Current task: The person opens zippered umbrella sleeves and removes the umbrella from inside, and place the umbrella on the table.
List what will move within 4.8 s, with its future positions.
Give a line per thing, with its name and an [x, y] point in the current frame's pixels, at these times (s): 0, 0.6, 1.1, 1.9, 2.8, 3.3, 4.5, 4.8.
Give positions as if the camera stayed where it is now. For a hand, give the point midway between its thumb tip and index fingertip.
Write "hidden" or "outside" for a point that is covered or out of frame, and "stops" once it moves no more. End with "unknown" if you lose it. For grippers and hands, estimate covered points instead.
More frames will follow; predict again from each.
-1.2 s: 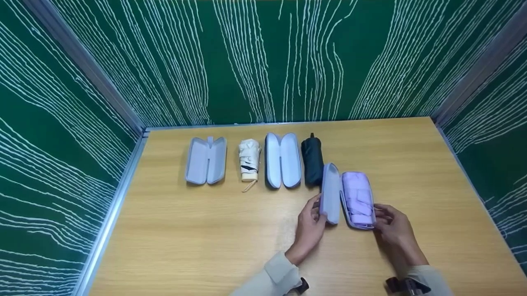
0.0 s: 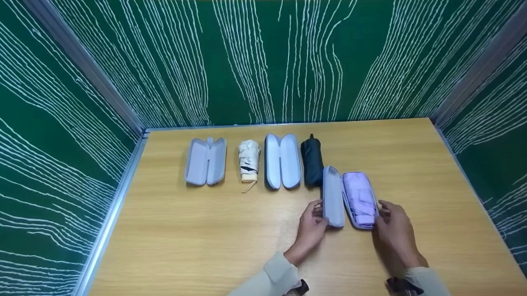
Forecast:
lavender folded umbrella: [359, 199] [361, 199] [362, 198] [363, 197] [366, 194] [368, 189] [379, 171] [388, 166]
grey-lavender zippered umbrella case: [344, 197] [346, 198] [348, 197] [349, 196] [351, 195] [351, 192] [352, 184] [353, 183]
left hand: [335, 208] [339, 209] [341, 209] [343, 208] [344, 205] [344, 202] [345, 192] [346, 191]
right hand: [388, 207] [373, 201] [373, 200] [373, 199] [377, 190] [381, 186] [394, 175] [401, 171]

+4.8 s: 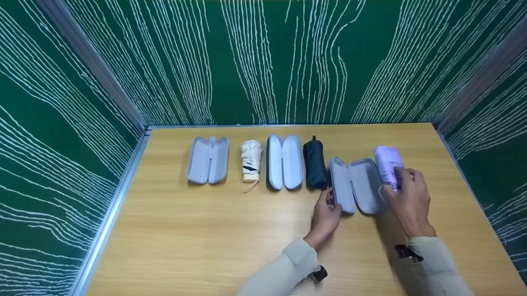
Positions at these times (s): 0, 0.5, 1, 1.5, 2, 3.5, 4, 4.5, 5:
grey-lavender zippered umbrella case: [355, 186] [356, 184] [357, 181] [356, 177] [356, 174] [359, 169] stops
left hand: [347, 194] [348, 193] [348, 190] [347, 185] [346, 182] [352, 176] [351, 178] [340, 186] [321, 184]

